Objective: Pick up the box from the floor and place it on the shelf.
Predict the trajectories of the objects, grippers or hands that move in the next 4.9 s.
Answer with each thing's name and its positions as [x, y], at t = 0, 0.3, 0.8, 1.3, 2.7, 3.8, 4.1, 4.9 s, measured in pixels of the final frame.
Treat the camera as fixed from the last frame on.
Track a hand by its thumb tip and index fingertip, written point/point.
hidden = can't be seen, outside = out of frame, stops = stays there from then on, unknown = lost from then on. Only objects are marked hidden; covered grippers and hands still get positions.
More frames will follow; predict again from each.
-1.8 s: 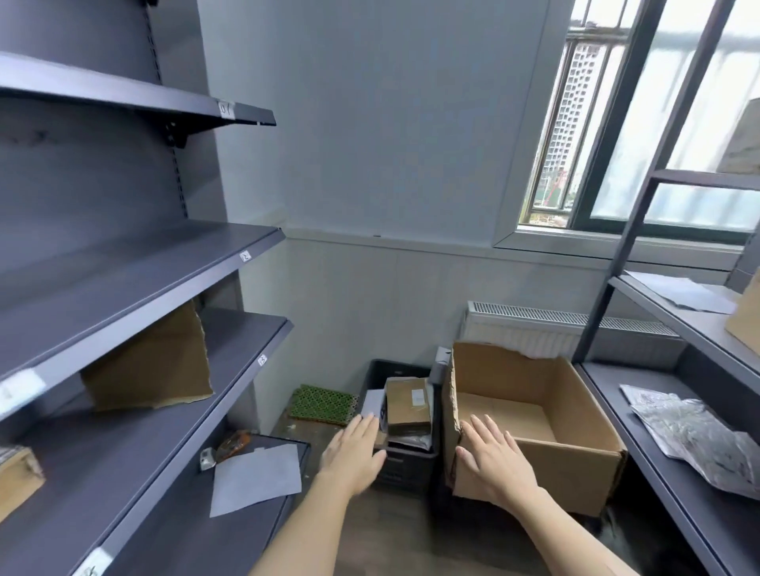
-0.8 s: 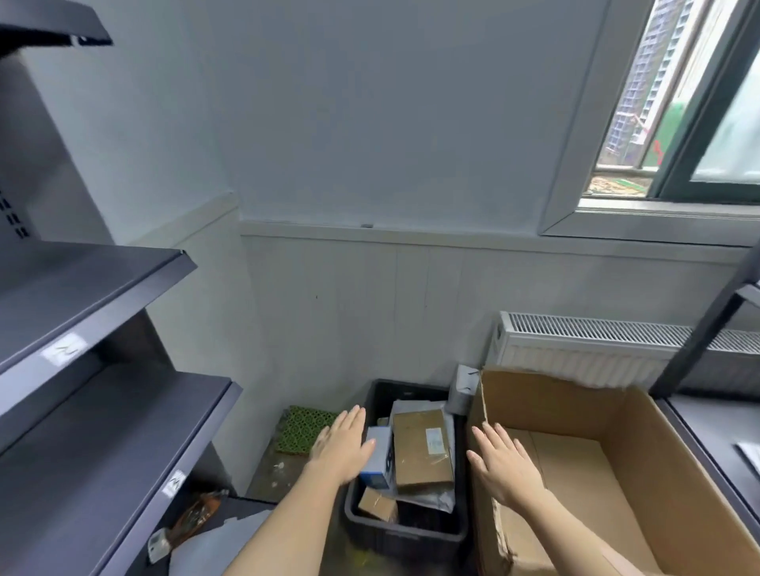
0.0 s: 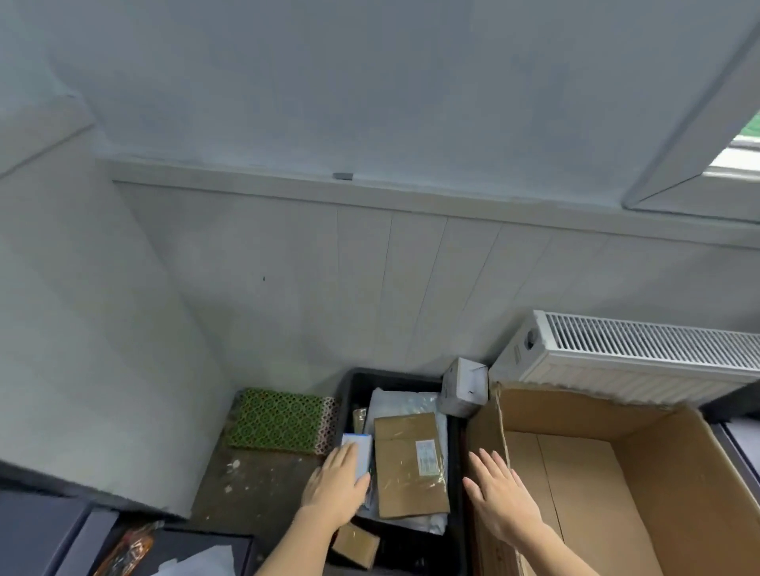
small brown box labeled 13: [356, 545] [356, 545] [356, 545] [360, 542] [370, 521] [445, 475] [434, 470] [367, 442]
left hand: [369, 465]/[356, 432] [364, 490]/[354, 466] [363, 536]/[349, 515] [378, 559]/[365, 510] [362, 511]/[358, 514] [400, 434]/[391, 433] [414, 459]/[405, 449] [351, 443]/[352, 439]
right hand: [459, 465]/[471, 442] [431, 465]/[449, 460] [436, 491]/[447, 478] [430, 474]/[443, 468] [432, 460]/[441, 451] [409, 440]/[408, 438] [400, 432]/[402, 419] [449, 378]/[483, 372]

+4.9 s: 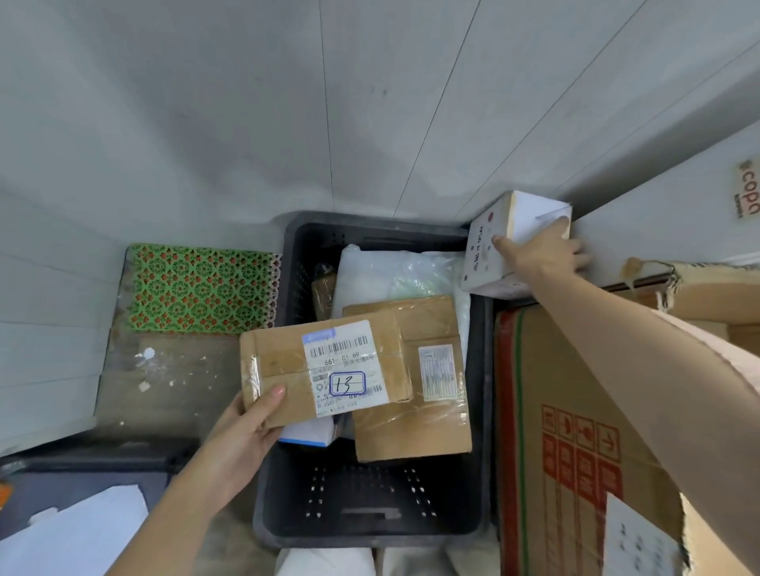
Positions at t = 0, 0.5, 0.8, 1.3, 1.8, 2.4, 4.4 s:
small brown box labeled 13: [327, 368] [301, 373] [285, 379] [271, 404] [277, 402] [267, 415] hidden
white box with colored dots labeled 04: [514, 243] [471, 254] [440, 314] [440, 363] [422, 365] [457, 351] hidden
left hand: [287, 388]/[293, 371] [255, 396]/[258, 380] [237, 403]/[240, 386] [226, 433]/[226, 417] [232, 430]/[233, 411] [225, 445]/[226, 429] unknown
right hand: [494, 236]/[565, 221] [483, 268]/[511, 254] [431, 372]/[513, 293] [466, 390]/[485, 347] [448, 357]/[435, 375] [442, 390]/[466, 363] unknown

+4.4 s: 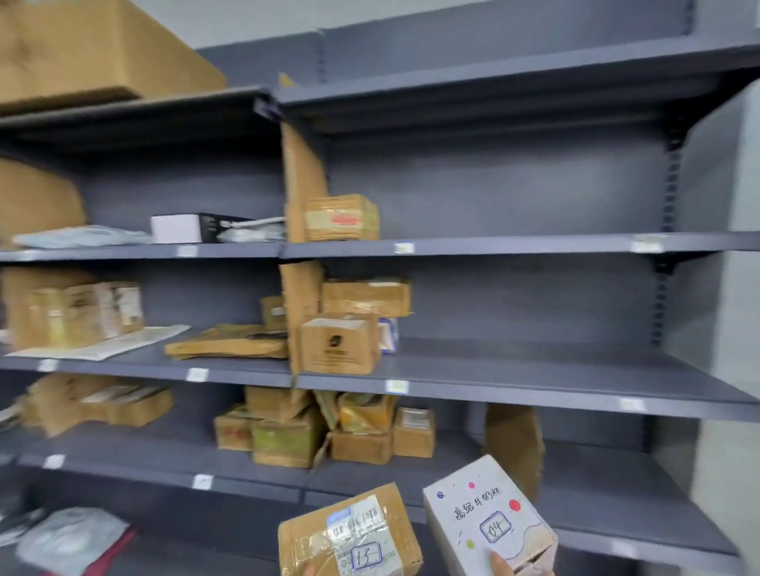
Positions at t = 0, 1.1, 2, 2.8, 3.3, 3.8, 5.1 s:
small brown box labeled 13: hidden hidden outside outside [43, 317] [77, 310] [99, 300]
white box with colored dots labeled 04: hidden hidden [26, 361] [126, 213] [164, 221] [172, 230] [177, 232]

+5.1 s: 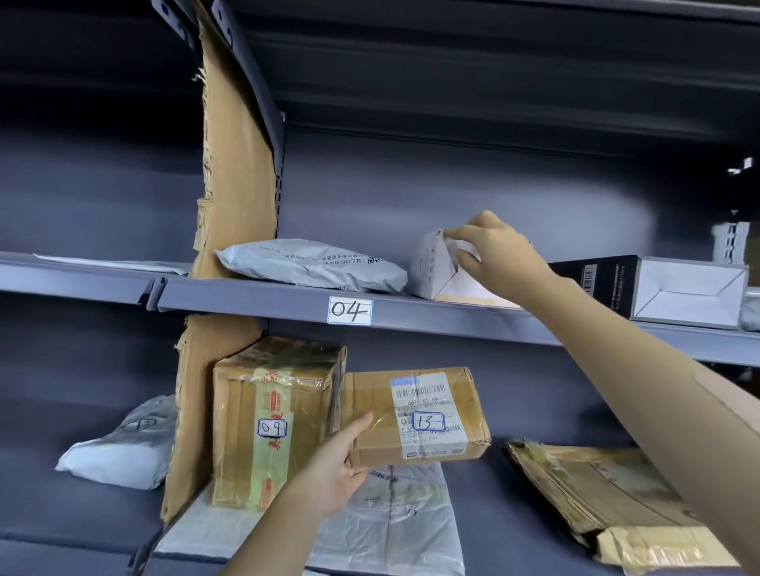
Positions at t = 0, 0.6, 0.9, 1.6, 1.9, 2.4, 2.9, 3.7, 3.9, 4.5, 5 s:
small brown box labeled 13: [414, 416] [414, 407] [417, 409] [428, 455] [386, 515] outside outside outside outside outside outside
white box with colored dots labeled 04: [463, 271] [445, 271] [442, 269] [439, 265] [439, 265] [439, 265] [439, 265] [439, 265] hidden hidden hidden
left hand: [381, 419]/[371, 427] [381, 413]/[369, 422] [383, 414]/[371, 419] [381, 462]/[373, 464] [322, 516]/[315, 517] outside outside outside outside outside outside
right hand: [460, 241]/[444, 227] [449, 259]/[433, 239] [432, 266]/[425, 244] [439, 257]/[444, 238] [426, 267]/[438, 255] [339, 469]/[356, 394] outside outside outside unknown

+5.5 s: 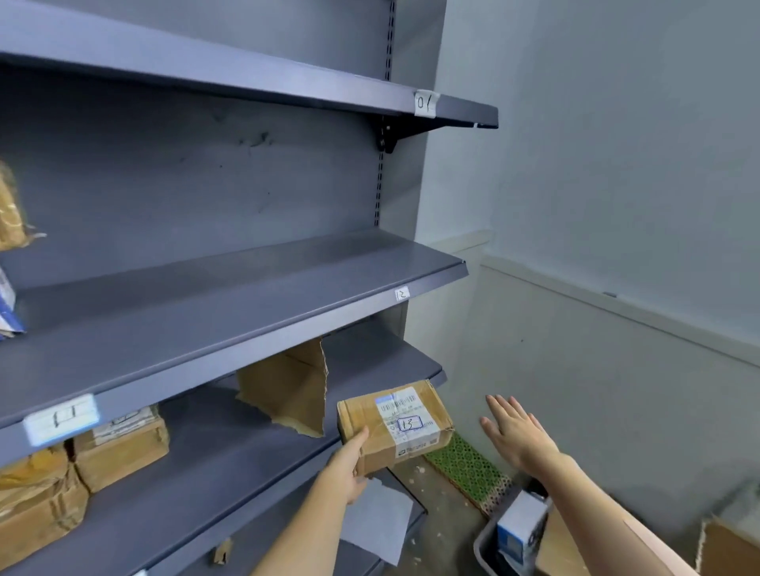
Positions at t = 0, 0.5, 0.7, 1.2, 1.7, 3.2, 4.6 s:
small brown box labeled 13: [395, 426] [377, 401] [367, 396] [361, 397] [357, 392] [333, 345] [333, 345]
left hand: [371, 428]/[366, 444] [351, 397]/[349, 418] [344, 397]/[342, 418] [339, 401]/[318, 412] [369, 428]/[371, 401] [424, 361]/[420, 343] [547, 535]/[533, 530]
right hand: [480, 413]/[488, 388] [429, 374]/[433, 355] [412, 370]/[412, 353] [391, 362]/[382, 349] [393, 347]/[384, 334] [496, 389]/[496, 374] [612, 572]/outside

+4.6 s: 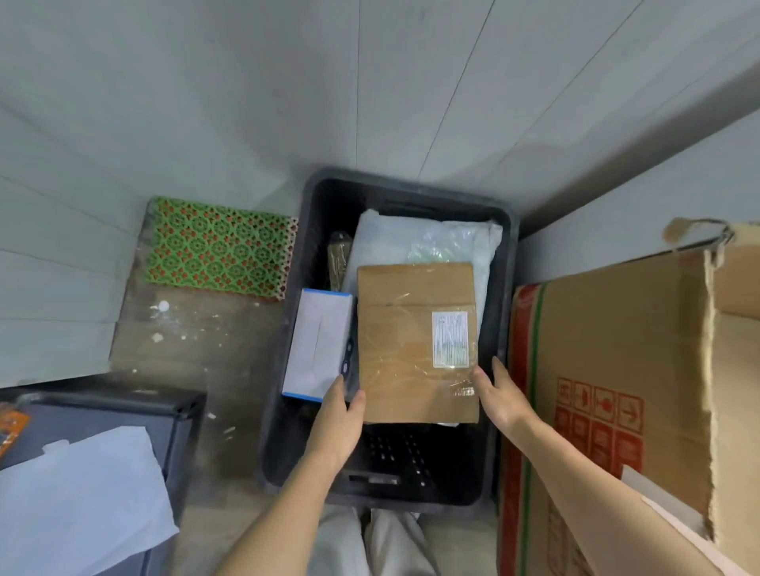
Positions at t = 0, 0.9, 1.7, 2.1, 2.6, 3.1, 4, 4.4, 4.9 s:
large flat brown box labeled 02: [417, 343] [416, 341] [375, 341] [378, 355] [384, 360] [389, 483] hidden hidden hidden
left hand: [361, 384]/[339, 366] [398, 339]/[365, 341] [391, 325]/[325, 309] [346, 352]/[315, 314] [308, 356]/[334, 357] [180, 363]/[245, 362] unknown
right hand: [472, 363]/[490, 353] [449, 363]/[482, 350] [386, 412]/[377, 393] [420, 380]/[412, 360] [444, 371]/[430, 356] [506, 477]/[440, 403] unknown

